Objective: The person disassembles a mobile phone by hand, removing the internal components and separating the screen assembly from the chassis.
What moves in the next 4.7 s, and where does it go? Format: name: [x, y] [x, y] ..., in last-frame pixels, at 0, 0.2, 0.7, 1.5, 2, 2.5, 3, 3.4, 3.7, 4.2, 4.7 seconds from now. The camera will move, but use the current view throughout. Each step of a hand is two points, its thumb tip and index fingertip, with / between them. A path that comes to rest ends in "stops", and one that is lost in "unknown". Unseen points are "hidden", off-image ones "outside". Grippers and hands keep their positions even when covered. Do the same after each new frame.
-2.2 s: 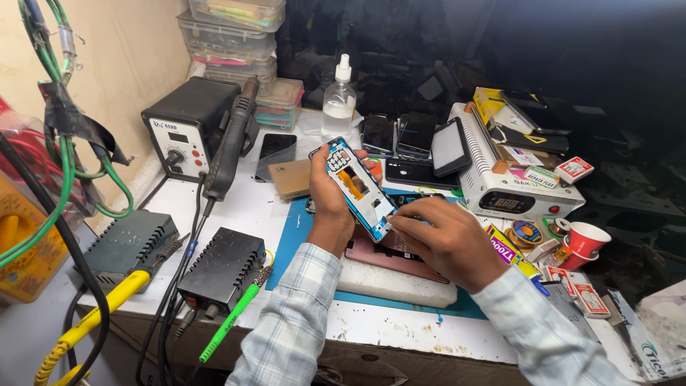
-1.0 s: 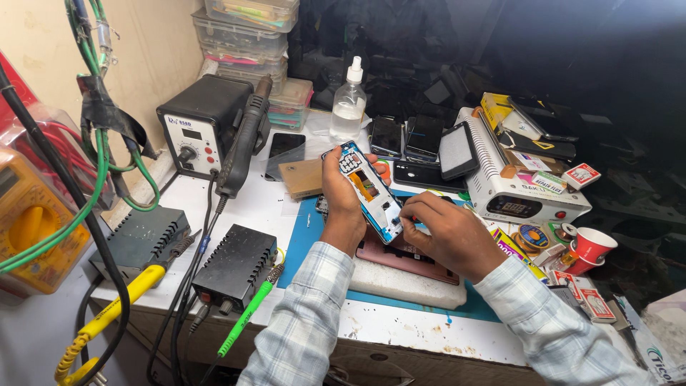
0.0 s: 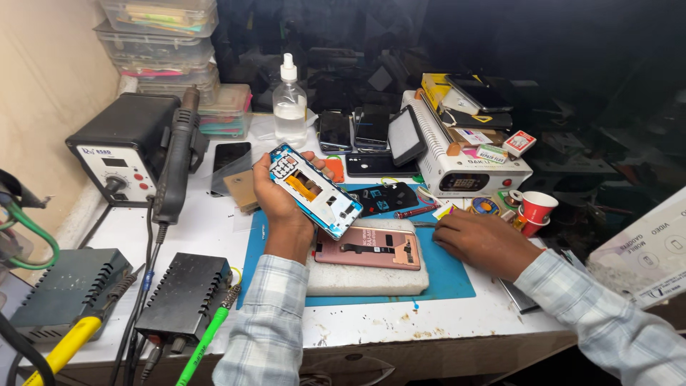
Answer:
blue and white phone chassis: [312, 192] [313, 191] [311, 188] [299, 188] [296, 187] [310, 187] [321, 190] [322, 188] [331, 189] [333, 189] [337, 194]
phone screen with copper-pink back: [367, 248] [367, 248] [367, 251] [382, 250] [456, 214] [450, 204] [429, 202] [396, 223] [395, 219] [381, 217] [377, 213]
left hand: [265, 159]/[310, 152] [265, 158]/[310, 152] [262, 153]/[310, 145] [245, 157]/[290, 143] [231, 159]/[290, 145] [239, 150]/[310, 143] [255, 144]/[322, 150] [254, 150]/[322, 151] [263, 149]/[331, 151] [293, 150]/[315, 146] [308, 160]/[329, 138]
right hand: [442, 249]/[440, 239] [449, 235]/[442, 227] [388, 279]/[377, 228] [388, 285]/[383, 225] [489, 217]/[448, 191] [487, 195]/[435, 179] [417, 232]/[436, 175] [389, 263]/[397, 202] [388, 257]/[396, 194] [377, 256]/[377, 192] [377, 250]/[378, 183]

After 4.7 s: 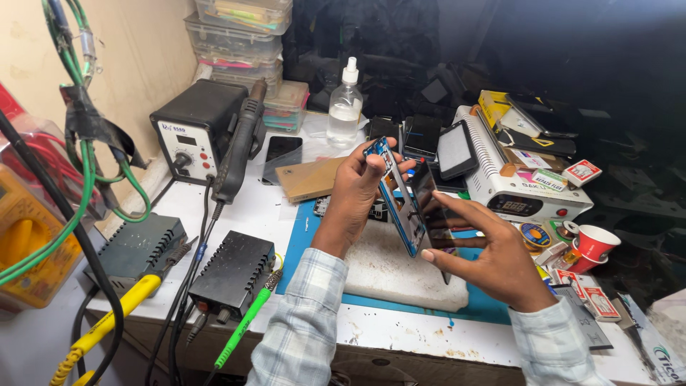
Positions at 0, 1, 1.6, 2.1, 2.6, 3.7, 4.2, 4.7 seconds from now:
blue and white phone chassis: [394, 197] [385, 190] [371, 188] [378, 188] [387, 194] [379, 205] [376, 202] [371, 197]
phone screen with copper-pink back: [433, 222] [498, 205] [417, 260] [417, 260] [417, 260] [428, 262] [421, 256] [442, 234]
left hand: [376, 160]/[392, 143] [328, 151]/[382, 133] [299, 149]/[366, 129] [317, 150]/[376, 132] [337, 156]/[386, 140] [319, 163]/[401, 143] [312, 158]/[393, 140] [303, 157]/[383, 135]
right hand: [427, 258]/[436, 193] [498, 226]/[496, 173] [424, 235]/[417, 242] [431, 206]/[426, 190] [412, 205]/[420, 195] [417, 286]/[438, 237] [417, 284]/[415, 224] [449, 271]/[446, 223]

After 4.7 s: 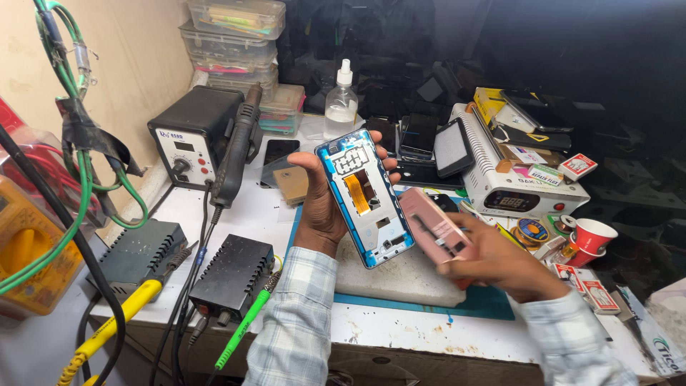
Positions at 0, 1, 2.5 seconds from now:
blue and white phone chassis: [364, 198] [372, 191] [380, 194]
phone screen with copper-pink back: [436, 233] [455, 206] [418, 223]
left hand: [295, 161]/[375, 137] [340, 156]/[365, 142] [362, 163]/[371, 141]
right hand: [446, 270]/[443, 222] [446, 233]/[457, 184] [417, 258]/[421, 207]

